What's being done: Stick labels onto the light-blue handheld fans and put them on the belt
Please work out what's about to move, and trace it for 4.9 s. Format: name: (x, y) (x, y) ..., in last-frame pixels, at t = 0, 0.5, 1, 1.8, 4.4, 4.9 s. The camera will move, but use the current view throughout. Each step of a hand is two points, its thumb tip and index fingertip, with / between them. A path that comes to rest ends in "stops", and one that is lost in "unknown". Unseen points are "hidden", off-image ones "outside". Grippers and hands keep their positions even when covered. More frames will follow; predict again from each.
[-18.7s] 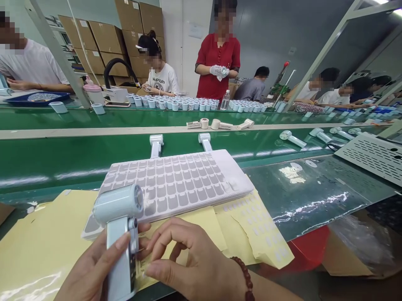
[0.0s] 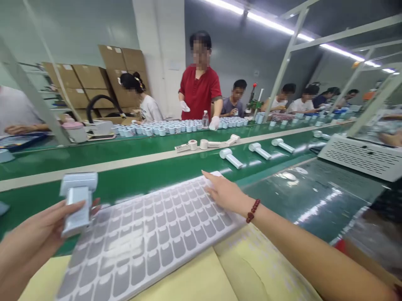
light-blue handheld fan: (78, 203) (87, 192) stops
light-blue handheld fan: hidden outside (9, 201) outside hidden hidden
right hand: (206, 189)/(201, 174) (206, 180)/(200, 177) (204, 179)/(201, 176) (195, 189)/(197, 174) outside outside

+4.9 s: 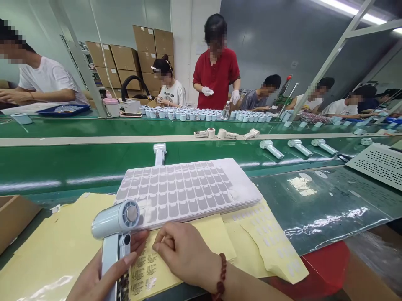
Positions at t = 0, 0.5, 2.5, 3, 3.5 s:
light-blue handheld fan: hidden (130, 236) hidden (131, 152) (131, 154)
right hand: (155, 249)/(156, 250) (136, 277)/(144, 275) (222, 190)/(219, 172) (218, 170)/(215, 161) (222, 169)/(218, 159)

